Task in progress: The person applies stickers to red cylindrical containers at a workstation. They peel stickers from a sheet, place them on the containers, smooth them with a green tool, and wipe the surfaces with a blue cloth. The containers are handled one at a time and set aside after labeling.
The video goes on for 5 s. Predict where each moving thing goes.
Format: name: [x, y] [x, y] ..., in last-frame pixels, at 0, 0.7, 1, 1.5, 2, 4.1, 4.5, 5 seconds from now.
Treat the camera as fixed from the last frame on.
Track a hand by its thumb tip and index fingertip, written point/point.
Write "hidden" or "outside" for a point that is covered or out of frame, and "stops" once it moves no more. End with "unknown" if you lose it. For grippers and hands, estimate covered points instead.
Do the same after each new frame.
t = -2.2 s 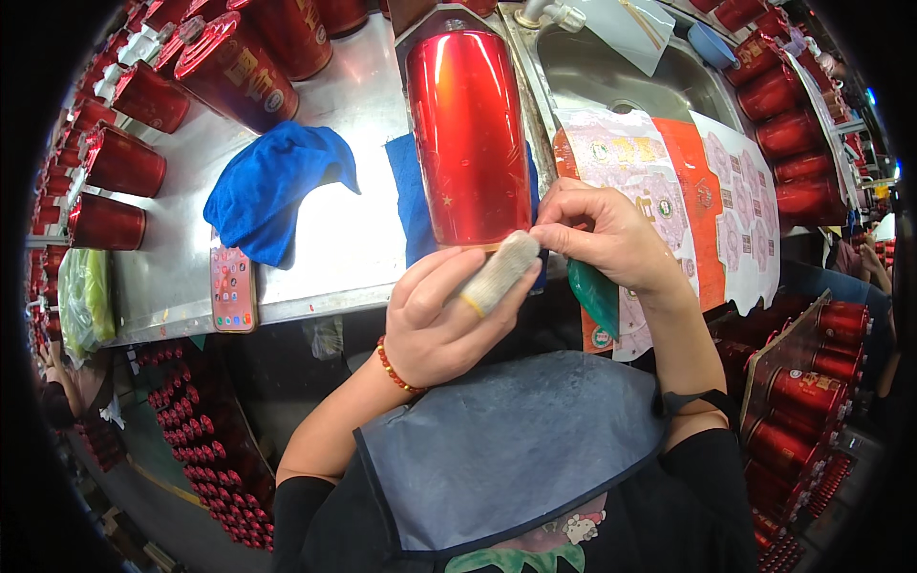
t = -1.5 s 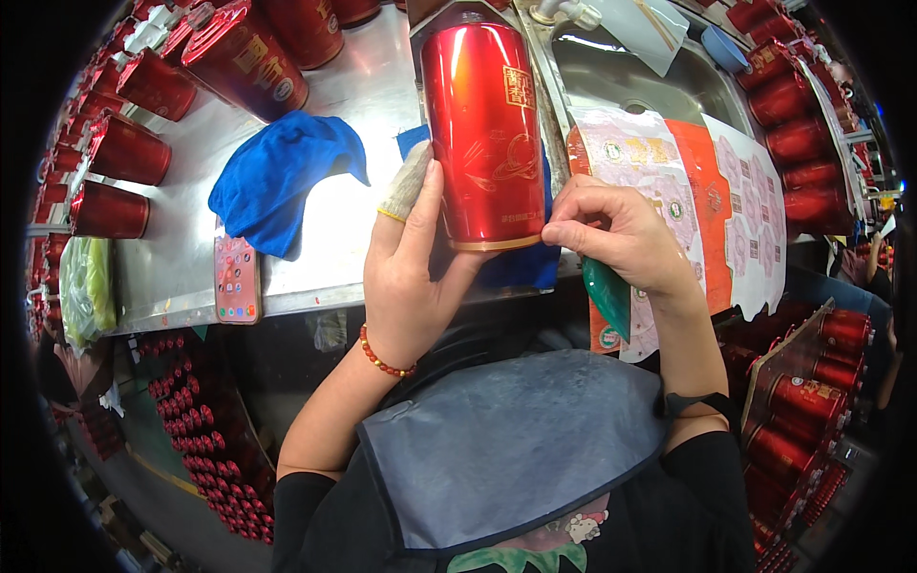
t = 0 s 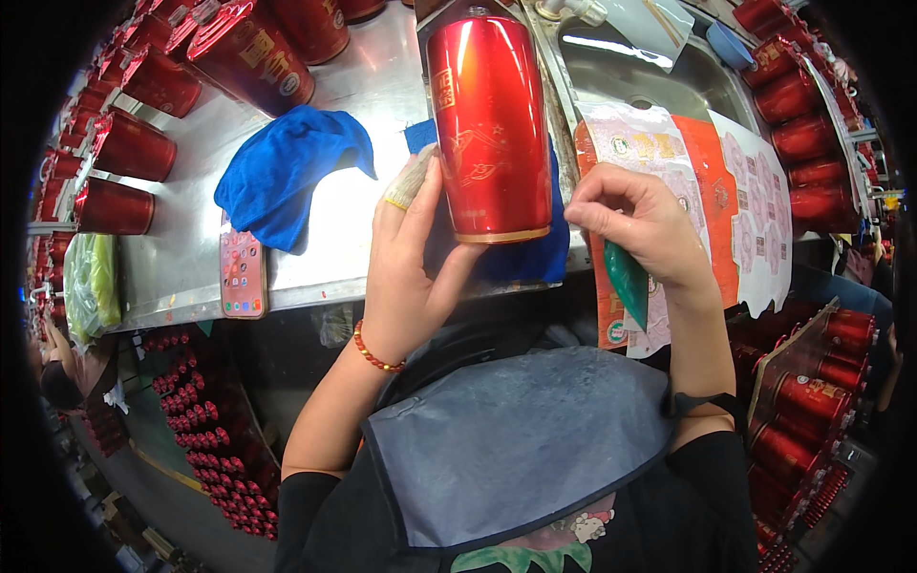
red bottle with gold decals: [490, 126] [481, 126] [481, 125] [477, 126] [481, 123] [469, 118] [472, 119] [482, 125]
green plastic scraper: [626, 282] [603, 285] [598, 288] [596, 289] [597, 287] [514, 110] [518, 107] [526, 107]
left hand: [475, 242]/[438, 158] [502, 235]/[445, 156] [502, 235]/[446, 158] [463, 257]/[416, 181] [461, 280]/[491, 263] [450, 268]/[462, 245] [455, 275]/[466, 248] [462, 276]/[474, 249]
right hand: [567, 217]/[575, 219] [536, 226]/[528, 175] [532, 228]/[525, 173] [529, 229]/[526, 176] [529, 228]/[524, 178] [449, 63]/[441, 75] [453, 48]/[448, 80] [447, 69]/[453, 82]

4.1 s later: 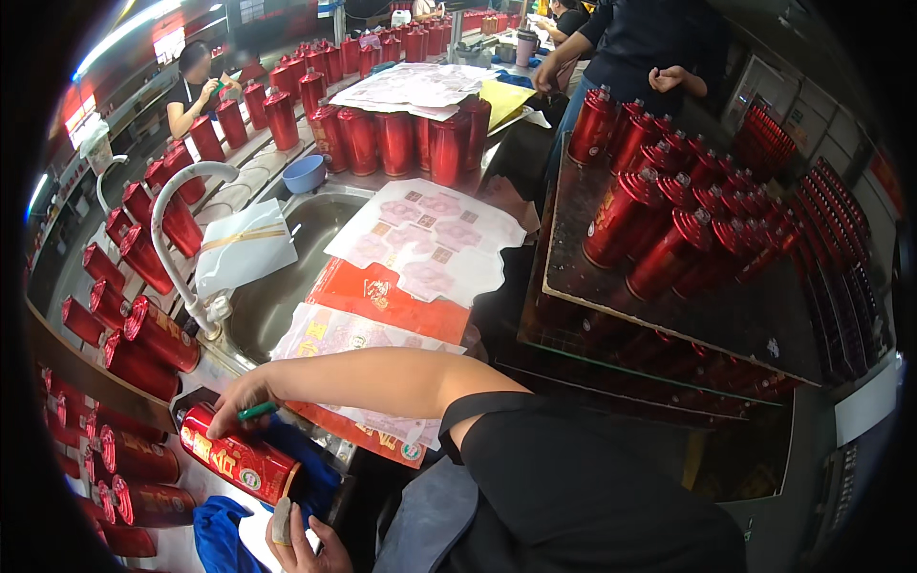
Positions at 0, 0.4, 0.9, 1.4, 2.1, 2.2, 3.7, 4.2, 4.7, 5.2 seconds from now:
green plastic scraper: [258, 411] [256, 409] [256, 408] [271, 420] [268, 395] [272, 391] [372, 449] [360, 448] [365, 458] [359, 441]
left hand: [306, 524]/[293, 512] [311, 525]/[294, 512] [313, 522]/[296, 510] [331, 514]/[306, 501] [326, 515]/[302, 505] [316, 526]/[289, 516] [322, 487]/[238, 478] [311, 490]/[240, 481] [312, 496]/[243, 483] [312, 498]/[246, 485]
right hand: [207, 436]/[219, 432] [200, 427]/[223, 432] [207, 445]/[225, 432] [211, 452]/[229, 422] [206, 439]/[218, 407] [210, 428]/[220, 405] [311, 473]/[287, 425] [297, 470]/[280, 427] [306, 480]/[279, 429] [288, 459]/[279, 422]

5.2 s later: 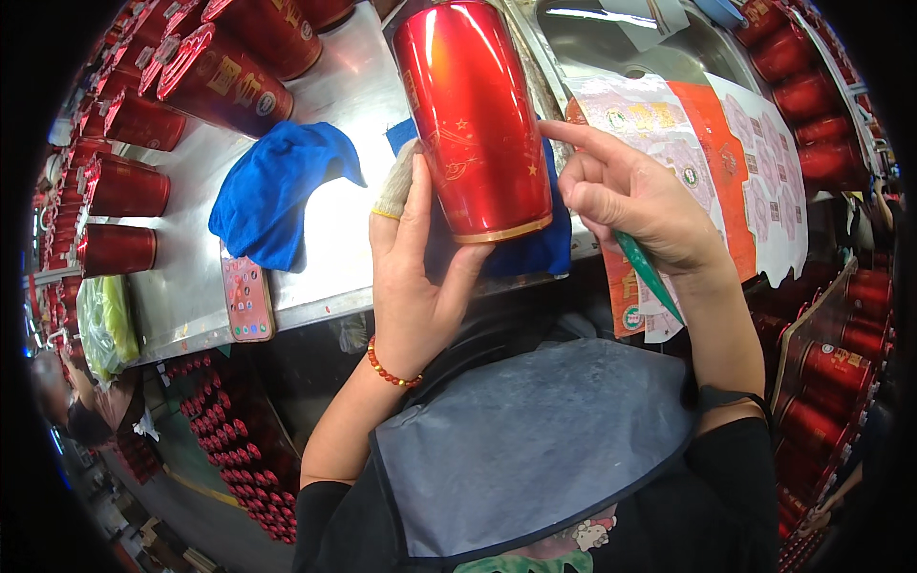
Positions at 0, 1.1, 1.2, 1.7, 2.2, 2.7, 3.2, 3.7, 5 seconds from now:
green plastic scraper: [645, 272] [635, 277] [646, 268] [614, 288] [638, 282] [629, 291] [625, 289] [621, 286] [626, 280]
left hand: [480, 242]/[423, 154] [466, 243]/[425, 164] [464, 243]/[428, 167] [462, 245]/[438, 172] [475, 238]/[440, 159] [485, 230]/[417, 138] [478, 231]/[416, 144] [478, 230]/[417, 143] [492, 237]/[416, 154]
right hand: [556, 194]/[542, 135] [552, 202]/[529, 146] [563, 188]/[536, 142] [536, 222]/[524, 156] [559, 220]/[542, 149] [548, 231]/[538, 149] [536, 227]/[527, 154] [529, 229]/[520, 151] [532, 228]/[516, 156]

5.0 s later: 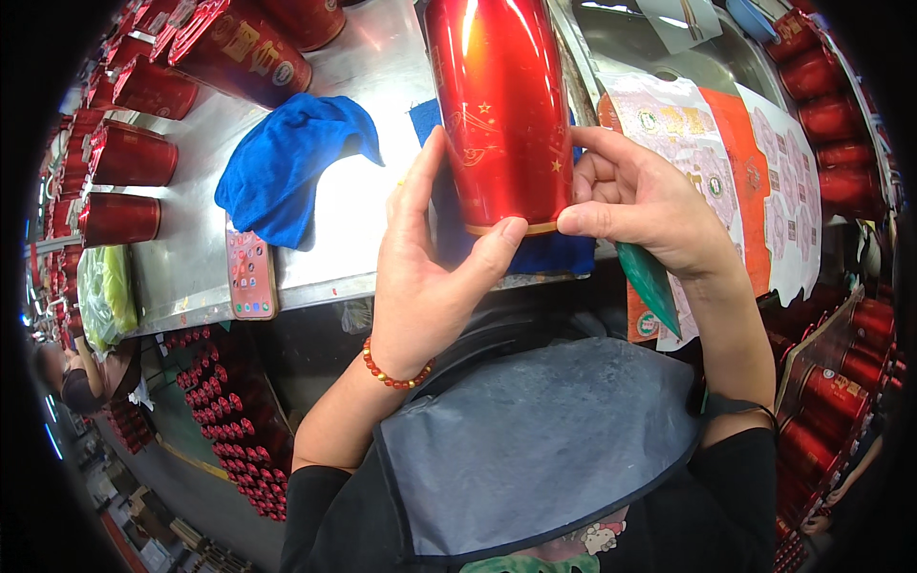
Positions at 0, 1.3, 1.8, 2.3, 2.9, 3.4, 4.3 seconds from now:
green plastic scraper: [648, 285] [656, 280] [622, 120] [623, 107] [595, 138] [597, 140] [632, 123]
left hand: [515, 229]/[440, 135] [514, 287]/[548, 258] [483, 279]/[505, 247] [488, 278]/[508, 246] [490, 284]/[509, 249] [489, 283]/[509, 250] [519, 286]/[536, 251]
right hand: [559, 223]/[544, 146] [571, 212]/[554, 136] [508, 72]/[503, 68] [506, 70]/[510, 59] [464, 91]/[501, 37] [474, 89]/[506, 50] [514, 68]/[513, 62]

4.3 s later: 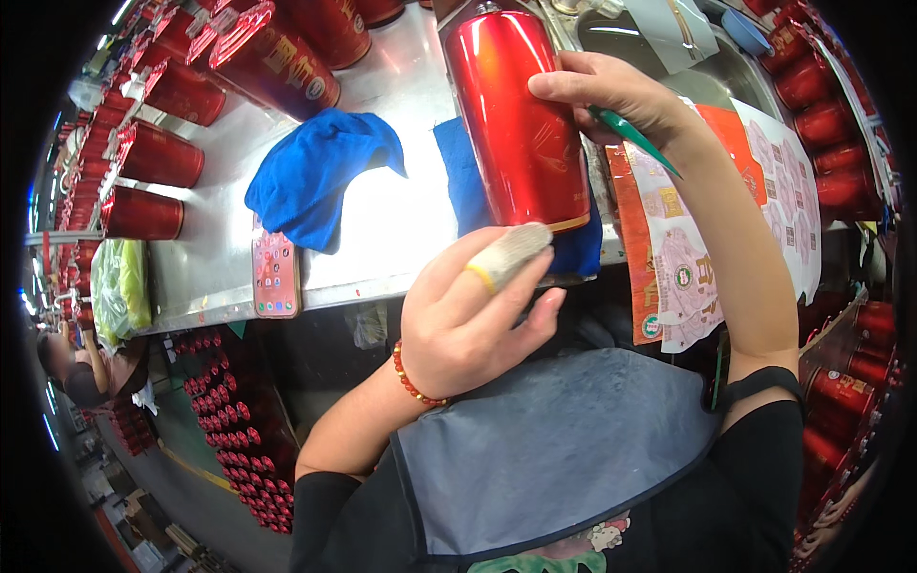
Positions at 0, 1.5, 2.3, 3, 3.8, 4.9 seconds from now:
green plastic scraper: [632, 138] [591, 144] [630, 125] [611, 127] [626, 129] [598, 139]
left hand: [532, 288]/[547, 252] [519, 286]/[532, 249] [515, 286]/[528, 251] [531, 285]/[541, 251] [512, 253]/[502, 221] [557, 267]/[570, 245]
right hand: [527, 90]/[525, 85] [483, 87]/[517, 59] [542, 71]/[524, 96] [509, 86]/[515, 82] [547, 65]/[518, 83] [487, 97]/[513, 72]

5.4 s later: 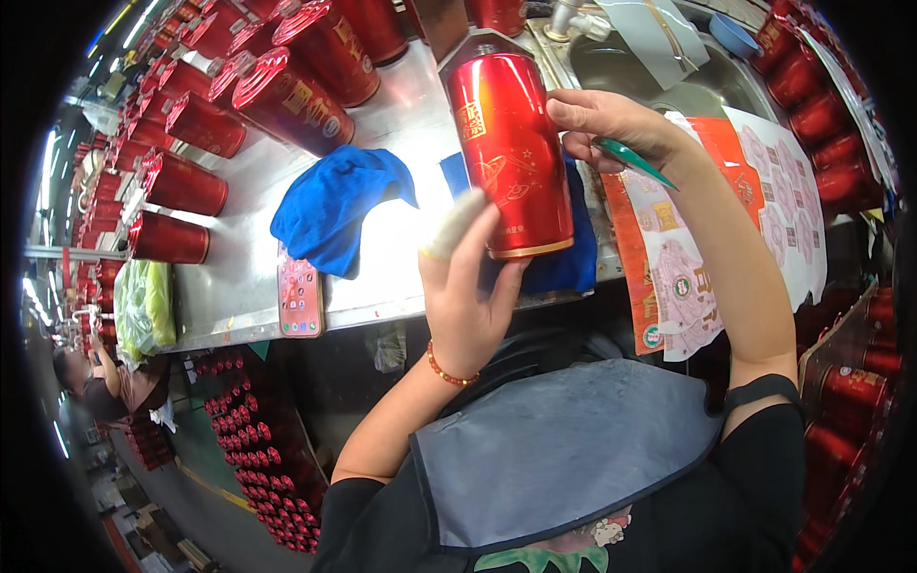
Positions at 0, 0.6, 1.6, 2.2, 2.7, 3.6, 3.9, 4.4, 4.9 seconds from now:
red bottle with gold decals: [512, 155] [475, 163] hidden [858, 432] hidden hidden hidden hidden hidden
green plastic scraper: [632, 160] [526, 181] hidden [862, 441] hidden outside outside outside [637, 169]
plain red bottle: hidden hidden hidden hidden hidden outside outside [574, 47] [516, 188]
left hand: [516, 258]/[495, 210] [510, 263]/[479, 175] [514, 413]/[576, 195] [469, 361]/[516, 193] [530, 316]/[556, 220] [390, 321]/[351, 288] [391, 314]/[349, 275] [640, 205]/outside [520, 138]/[481, 103]
right hand: [533, 110]/[525, 119] [448, 139]/[483, 135] unknown

